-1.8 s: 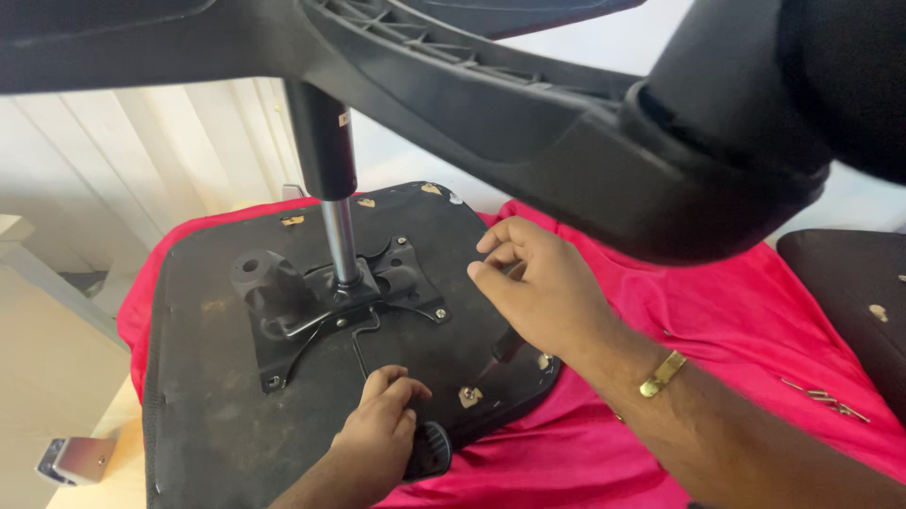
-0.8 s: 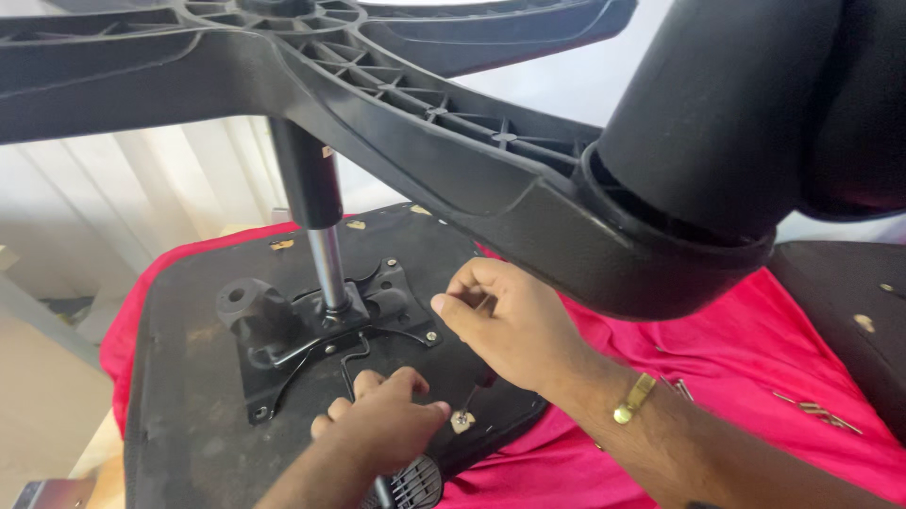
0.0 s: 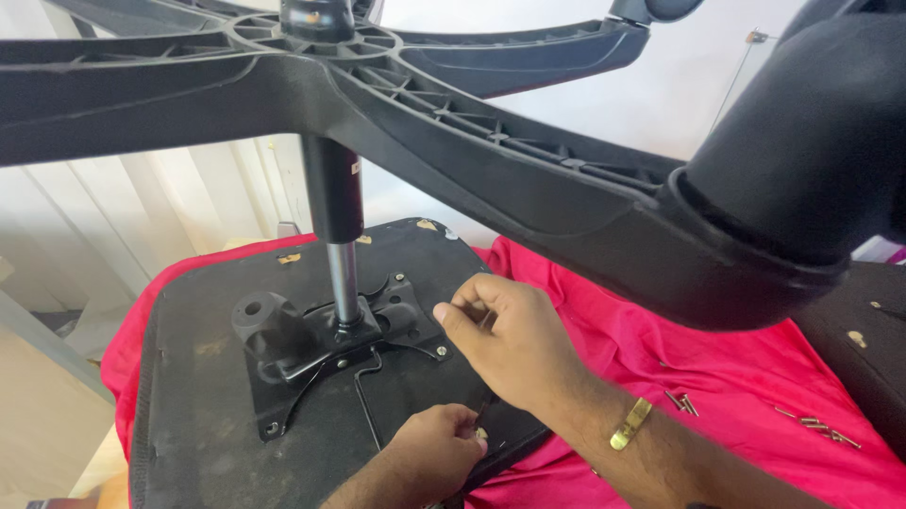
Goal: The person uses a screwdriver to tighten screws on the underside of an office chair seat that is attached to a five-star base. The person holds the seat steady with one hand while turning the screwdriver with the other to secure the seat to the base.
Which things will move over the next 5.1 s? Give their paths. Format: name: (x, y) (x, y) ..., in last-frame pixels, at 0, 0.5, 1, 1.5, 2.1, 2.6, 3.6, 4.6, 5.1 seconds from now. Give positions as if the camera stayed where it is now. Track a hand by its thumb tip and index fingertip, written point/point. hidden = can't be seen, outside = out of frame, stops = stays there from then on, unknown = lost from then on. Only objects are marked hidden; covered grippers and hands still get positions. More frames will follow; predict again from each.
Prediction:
black and red screwdriver: (490, 322) (490, 386) (484, 335) (500, 390) (503, 388) (491, 390) (488, 386) (491, 392) (488, 369)
left hand: (484, 443)/(474, 429) (483, 436)/(479, 414) (477, 413)/(480, 424) (483, 423)/(477, 426) (482, 427)/(474, 429) stops
right hand: (439, 312)/(456, 326) (430, 320)/(441, 316) (440, 322)/(460, 330) (470, 305)/(493, 333) (473, 313)/(517, 345) (447, 322)/(494, 351) (462, 289)/(485, 333) (452, 321)/(489, 339) (430, 370)/(488, 375)

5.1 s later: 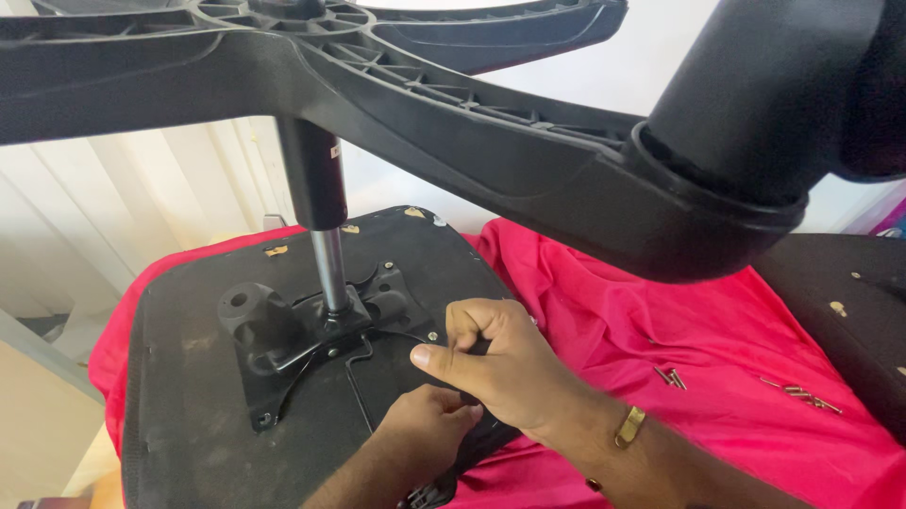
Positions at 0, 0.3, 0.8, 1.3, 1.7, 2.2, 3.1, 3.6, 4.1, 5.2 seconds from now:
black and red screwdriver: (478, 351) (483, 350) (486, 352) (506, 351) (505, 347) (482, 357) (477, 368) (478, 368) (478, 369) (488, 362)
left hand: (474, 413)/(468, 429) (477, 415)/(468, 431) (475, 417)/(463, 418) (476, 419)/(469, 415) (476, 415)/(468, 418) (475, 418)/(465, 428) (470, 422)/(462, 425) (466, 424)/(462, 424) (466, 429)/(464, 421) (463, 417)/(465, 406)
right hand: (421, 355)/(479, 357) (425, 346)/(485, 362) (429, 347)/(492, 367) (450, 340)/(514, 366) (454, 327)/(503, 365) (433, 351)/(473, 363) (445, 344)/(484, 341) (448, 354)/(473, 351) (452, 361)/(463, 350) (472, 368)/(478, 353)

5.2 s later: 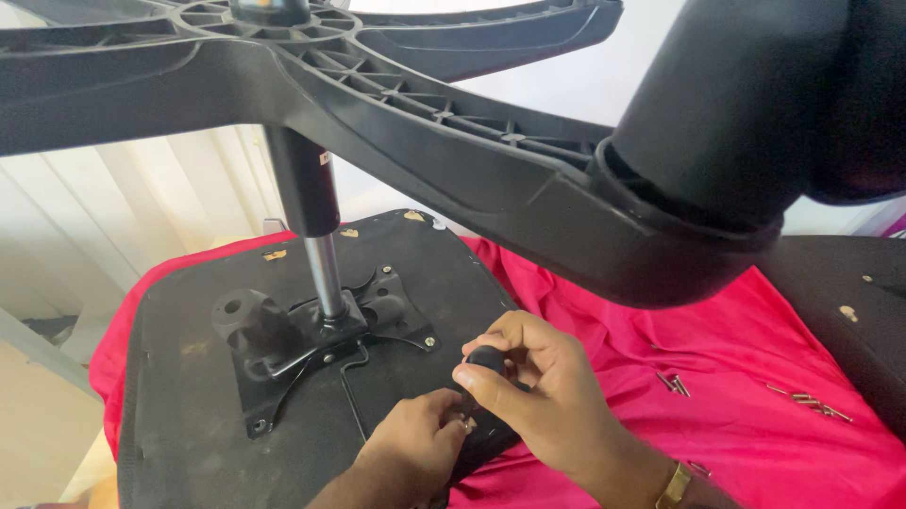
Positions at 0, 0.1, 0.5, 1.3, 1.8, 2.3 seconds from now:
black and red screwdriver: (483, 370) (485, 368) (487, 362) (486, 363) (492, 348) (490, 346)
right hand: (466, 376)/(472, 361) (468, 376)/(475, 361) (471, 367)/(482, 356) (469, 371)/(488, 358) (481, 354)/(486, 331) (481, 354)/(491, 337)

